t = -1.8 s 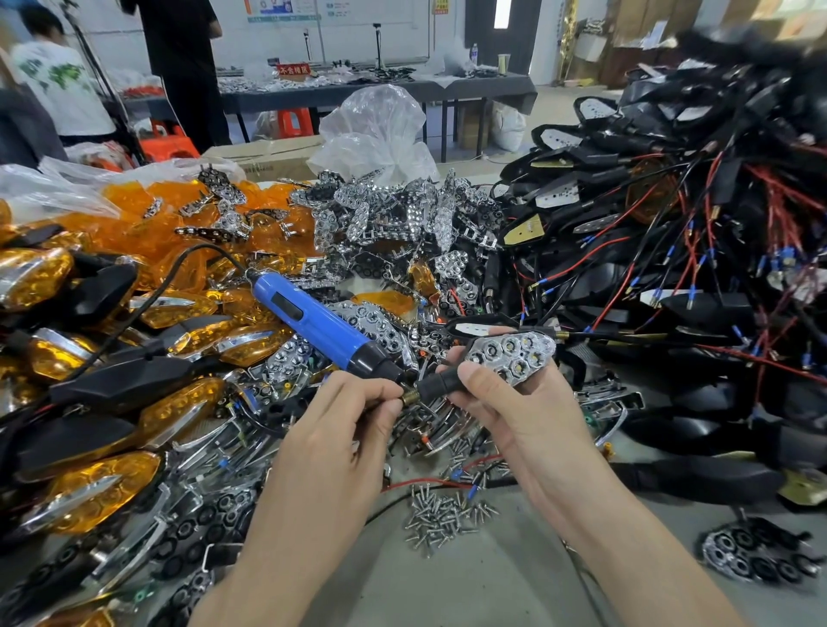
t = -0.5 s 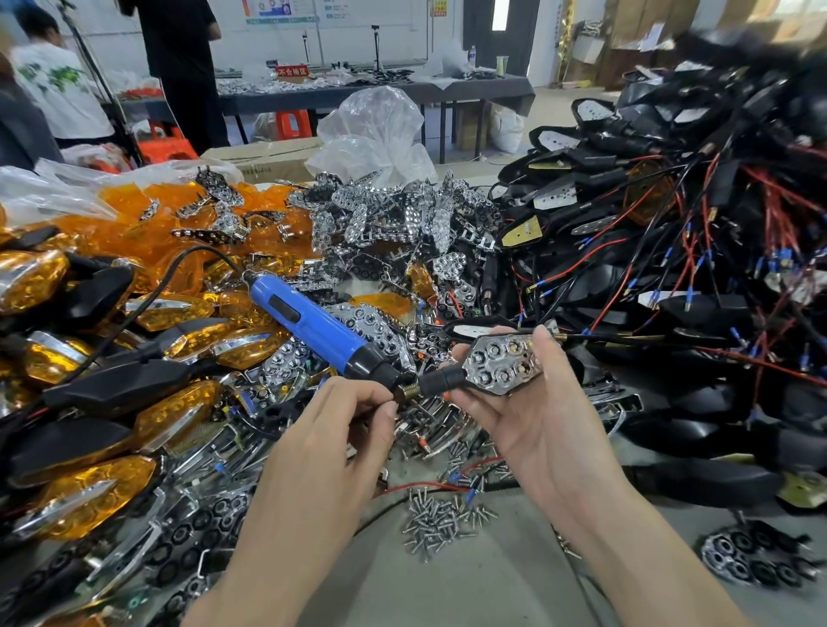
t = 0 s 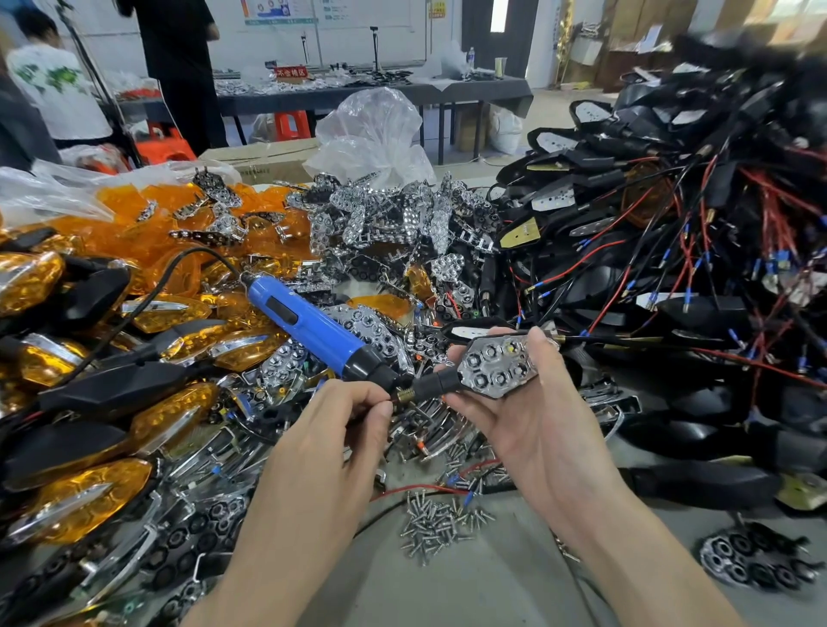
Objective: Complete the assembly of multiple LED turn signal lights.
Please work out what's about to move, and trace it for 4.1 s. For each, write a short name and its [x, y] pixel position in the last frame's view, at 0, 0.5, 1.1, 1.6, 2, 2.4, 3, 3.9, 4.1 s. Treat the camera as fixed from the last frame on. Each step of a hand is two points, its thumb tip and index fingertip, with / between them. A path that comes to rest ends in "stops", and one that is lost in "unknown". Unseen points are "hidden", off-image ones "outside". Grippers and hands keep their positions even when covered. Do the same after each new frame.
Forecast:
black LED turn signal with chrome reflector and wire: [490, 367] [487, 368] [490, 366] [474, 375] [482, 375] [483, 375] [505, 362] [500, 372] [500, 371]
left hand: [385, 412]/[391, 415] [383, 412]/[387, 422] [380, 412]/[386, 419] [393, 418]/[395, 403] [387, 420]/[389, 421] [386, 413]/[394, 426] [416, 408]/[412, 393] [398, 406]/[403, 412] [393, 406]/[397, 410]
right hand: [534, 328]/[481, 328] [531, 331]/[483, 329] [532, 321]/[486, 323] [500, 348]/[453, 340] [504, 352]/[467, 338] [503, 353]/[471, 341] [523, 336]/[494, 337] [523, 352]/[503, 332] [533, 329]/[492, 331]

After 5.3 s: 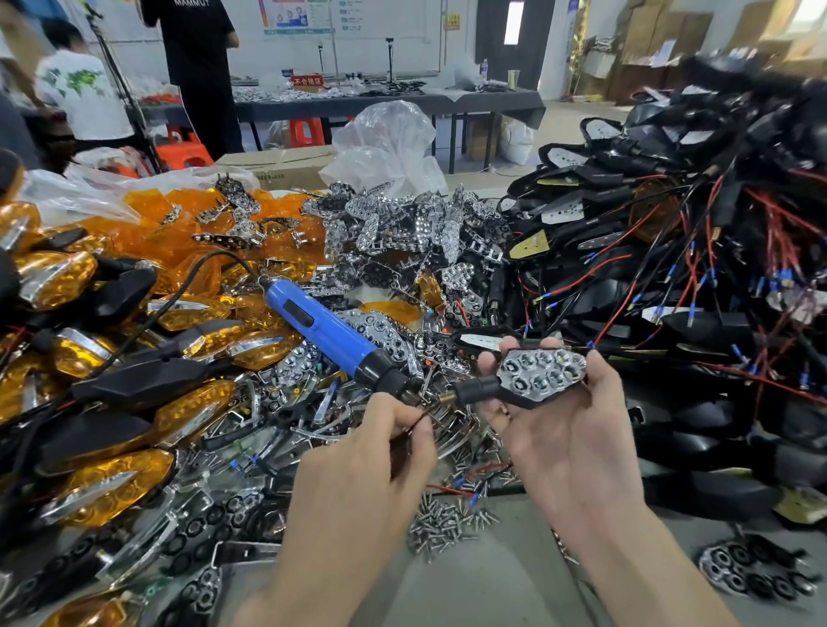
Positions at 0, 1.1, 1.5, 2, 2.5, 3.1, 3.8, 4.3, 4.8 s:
left hand: [435, 430]/[422, 433] [430, 422]/[433, 415] [415, 422]/[419, 418] [421, 427]/[424, 428] [433, 439]/[437, 442] [426, 431]/[429, 432] [425, 425]/[425, 426] [428, 430]/[429, 434] [439, 436]/[435, 441]
right hand: [572, 343]/[538, 346] [581, 355]/[552, 351] [564, 354]/[539, 356] [567, 353]/[538, 357] [573, 350]/[548, 355] [573, 329]/[543, 348] [489, 373]/[481, 349] [487, 376]/[478, 354] [497, 371]/[502, 357]

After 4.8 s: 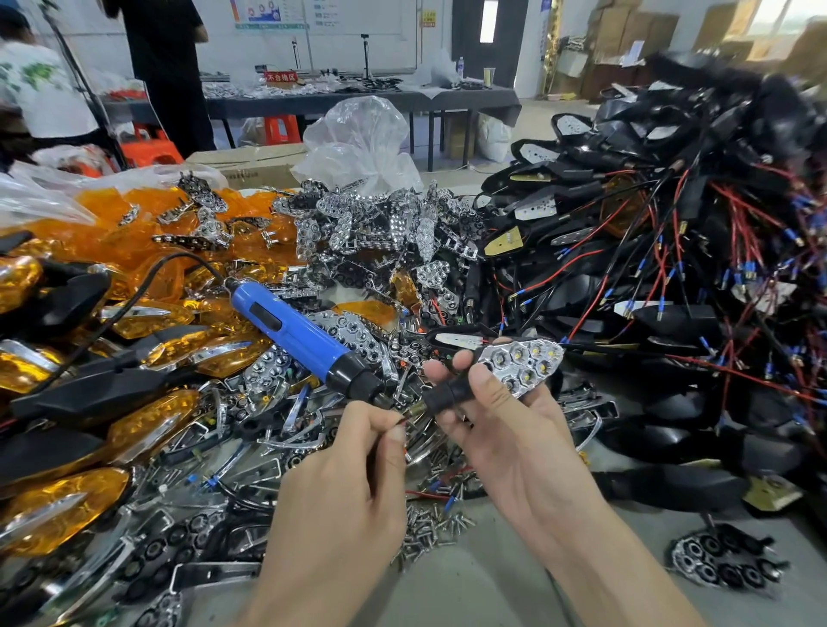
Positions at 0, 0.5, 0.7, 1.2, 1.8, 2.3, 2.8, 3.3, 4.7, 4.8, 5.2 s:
black LED turn signal with chrome reflector and wire: [505, 371] [504, 367] [505, 368] [503, 368] [501, 369] [489, 369] [406, 406] [388, 419] [477, 351] stops
left hand: [409, 442]/[406, 447] [390, 426]/[394, 440] [407, 446]/[397, 447] [405, 443]/[401, 450] [407, 446]/[404, 458] [423, 476]/[414, 465] [386, 403]/[410, 428] [370, 391]/[388, 400] [404, 428]/[400, 445] [403, 426]/[396, 443] [378, 411]/[386, 441]
right hand: [469, 372]/[473, 357] [463, 368]/[475, 346] [474, 369]/[480, 339] [467, 377]/[472, 348] [458, 379]/[467, 363] [462, 376]/[448, 373] [385, 433]/[392, 351] [397, 407]/[379, 387] [461, 375]/[461, 330] [463, 373]/[462, 331] [454, 386]/[460, 334]

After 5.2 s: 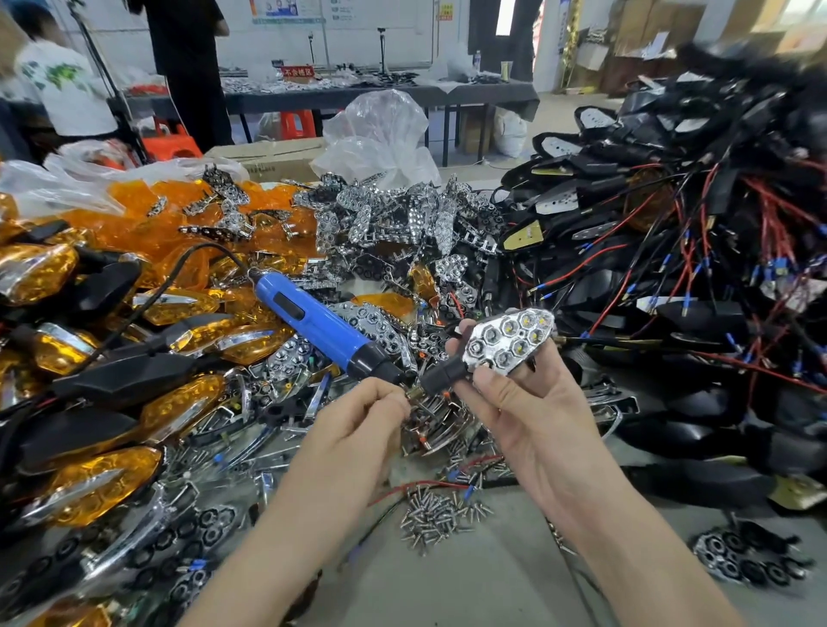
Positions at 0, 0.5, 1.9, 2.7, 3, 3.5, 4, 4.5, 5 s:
black LED turn signal with chrome reflector and wire: [500, 345] [493, 344] [470, 369] [472, 360] [473, 359] [477, 359] [506, 353] [501, 352] [438, 390]
left hand: [401, 400]/[409, 428] [395, 403]/[404, 425] [426, 418]/[422, 388] [426, 419]/[426, 392] [425, 418]/[426, 386] [429, 417]/[425, 386] [409, 414]/[406, 422] [408, 416]/[400, 426] [432, 413]/[435, 376]
right hand: [476, 376]/[481, 326] [466, 376]/[482, 333] [494, 356]/[461, 323] [465, 384]/[464, 320] [467, 384]/[466, 318] [472, 372]/[470, 308] [519, 342]/[499, 329] [503, 337]/[490, 318] [441, 383]/[432, 350]

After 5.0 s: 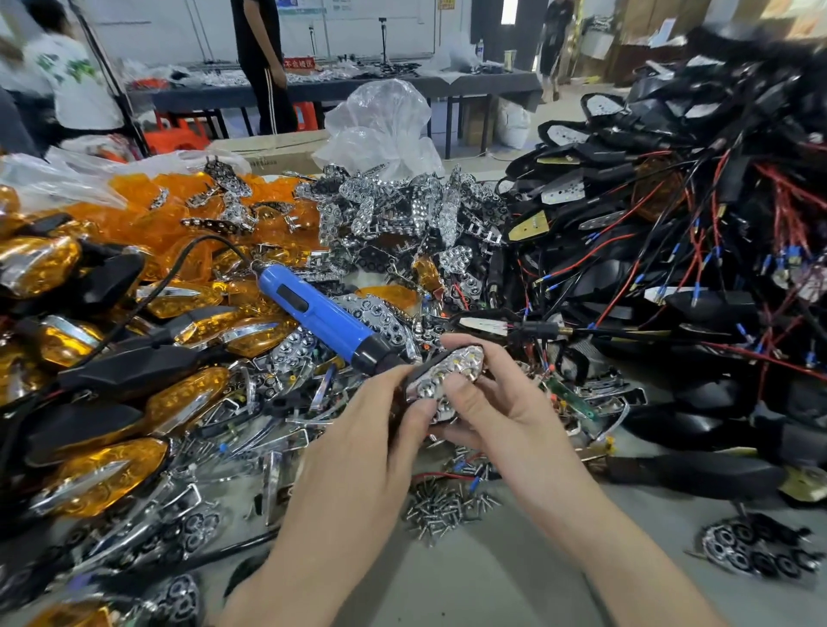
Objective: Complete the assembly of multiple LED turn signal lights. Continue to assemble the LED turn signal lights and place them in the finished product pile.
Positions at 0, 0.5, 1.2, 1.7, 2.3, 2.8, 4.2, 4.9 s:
black LED turn signal with chrome reflector and wire: [442, 381] [437, 391] [432, 406] [448, 404] [441, 382] [430, 403] [439, 389] [433, 403]
left hand: [435, 405]/[438, 367] [429, 406]/[443, 373] [421, 405]/[448, 381] [439, 393]/[451, 372] [424, 381]/[430, 347] [418, 379]/[435, 345] [447, 385]/[448, 341] [444, 384]/[443, 353]
right hand: [445, 375]/[435, 342] [431, 389]/[432, 373] [460, 368]/[432, 366] [473, 351]/[422, 363] [463, 357]/[408, 349] [448, 357]/[406, 342] [453, 377]/[415, 385] [463, 362]/[415, 367]

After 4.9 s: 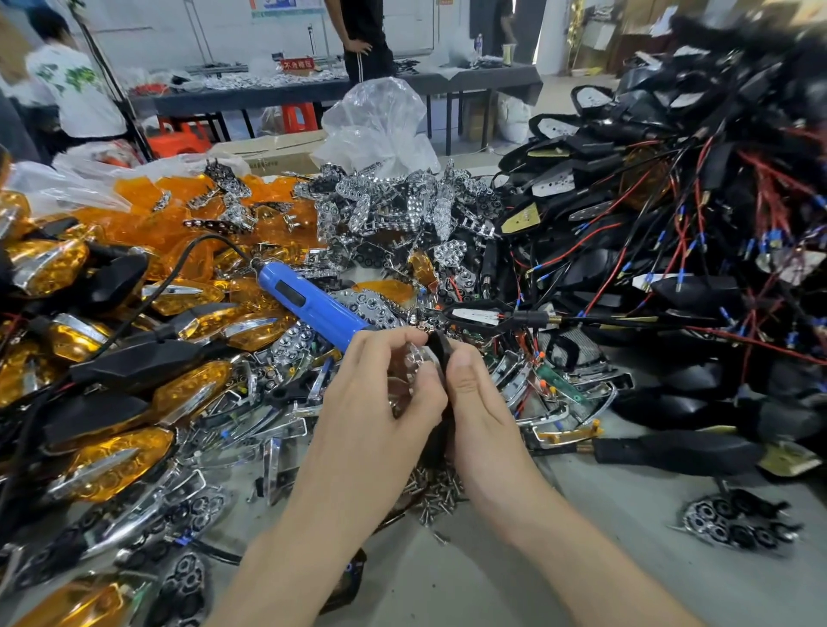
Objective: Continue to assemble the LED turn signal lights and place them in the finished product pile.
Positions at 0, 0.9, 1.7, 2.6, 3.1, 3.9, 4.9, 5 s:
black LED turn signal with chrome reflector and wire: [424, 385] [431, 418] [425, 414] [447, 396] [445, 404] [528, 347] [517, 359] [518, 359]
left hand: [433, 366]/[433, 338] [413, 383]/[427, 363] [411, 374]/[413, 370] [441, 427]/[452, 379] [432, 426]/[433, 391] [451, 431]/[442, 426] [439, 422]/[439, 438] [442, 427]/[439, 437]
right hand: [451, 346]/[408, 353] [439, 335]/[384, 390] [422, 347]/[387, 407] [447, 346]/[386, 372] [438, 352]/[383, 384] [581, 303]/[532, 304] [552, 311]/[526, 323] [551, 310]/[527, 323]

